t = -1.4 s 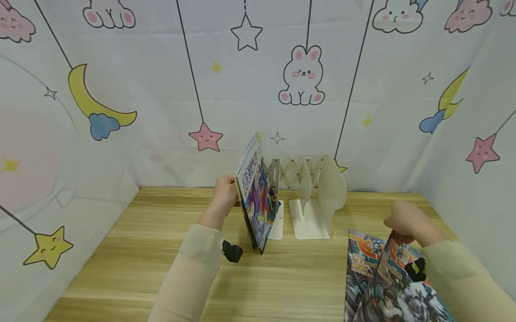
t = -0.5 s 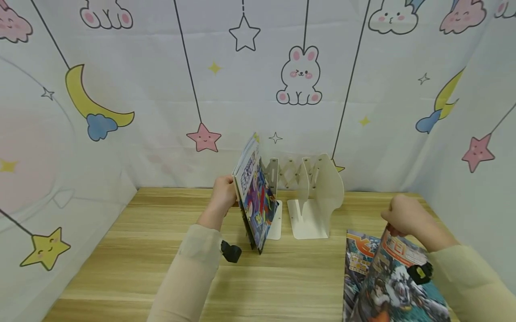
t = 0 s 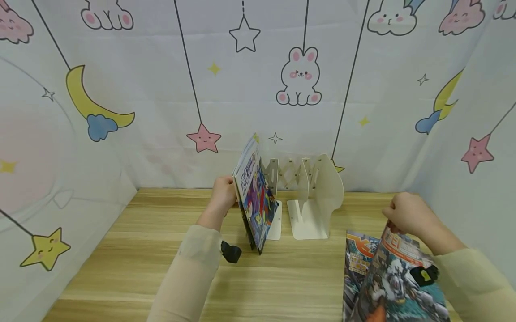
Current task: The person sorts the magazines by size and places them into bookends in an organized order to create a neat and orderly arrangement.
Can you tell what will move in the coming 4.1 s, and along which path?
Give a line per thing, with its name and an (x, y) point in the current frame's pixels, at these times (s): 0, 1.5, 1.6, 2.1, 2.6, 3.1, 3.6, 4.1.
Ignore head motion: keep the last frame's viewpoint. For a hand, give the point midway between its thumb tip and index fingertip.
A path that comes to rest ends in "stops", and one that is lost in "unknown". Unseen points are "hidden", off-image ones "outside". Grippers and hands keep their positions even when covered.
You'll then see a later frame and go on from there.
comic magazine with purple back cover: (393, 283) (376, 276) (375, 275) (373, 271) (375, 266) (378, 261) (381, 258) (386, 254)
right hand: (384, 216) (378, 206) (378, 205) (383, 199) (389, 194) (396, 188) (399, 186) (405, 184)

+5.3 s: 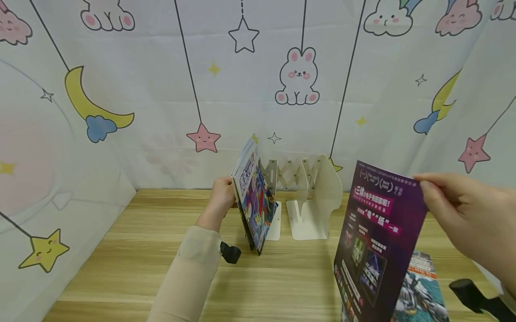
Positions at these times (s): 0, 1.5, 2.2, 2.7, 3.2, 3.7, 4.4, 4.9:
comic magazine with purple back cover: (377, 250) (353, 246) (348, 232) (344, 224) (341, 217) (336, 208) (339, 206) (341, 206)
right hand: (412, 177) (378, 176) (368, 163) (365, 159) (361, 157) (359, 154) (360, 177) (369, 185)

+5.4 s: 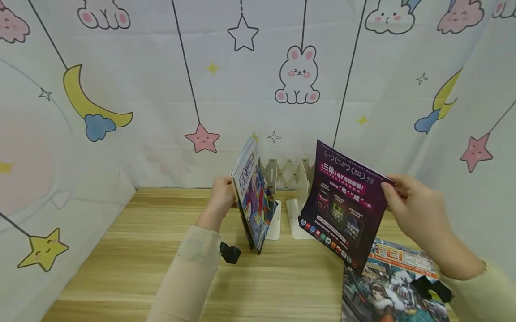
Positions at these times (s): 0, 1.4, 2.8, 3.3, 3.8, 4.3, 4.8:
comic magazine with purple back cover: (342, 206) (327, 194) (314, 193) stops
right hand: (377, 181) (350, 176) (318, 182) (312, 188) (306, 193) (306, 195) (309, 198)

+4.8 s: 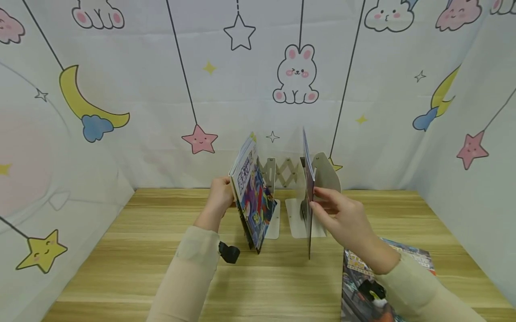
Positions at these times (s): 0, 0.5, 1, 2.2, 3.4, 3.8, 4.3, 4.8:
right hand: (307, 197) (312, 198) (317, 199) (328, 206) (335, 210) (338, 212) (341, 215) (346, 219)

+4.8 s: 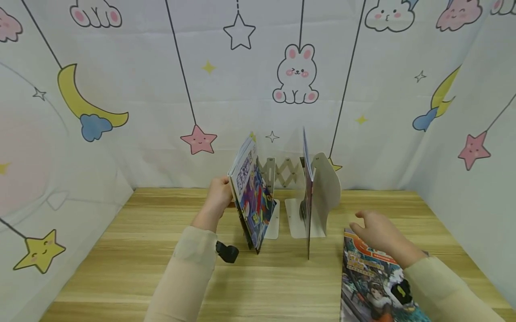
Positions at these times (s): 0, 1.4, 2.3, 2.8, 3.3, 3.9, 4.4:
comic magazine with orange title: (385, 283) (385, 283) (376, 284) (374, 283) (373, 283) (376, 283) (381, 283)
right hand: (345, 219) (340, 237) (341, 233) (342, 233) (345, 234) (346, 230) (347, 227)

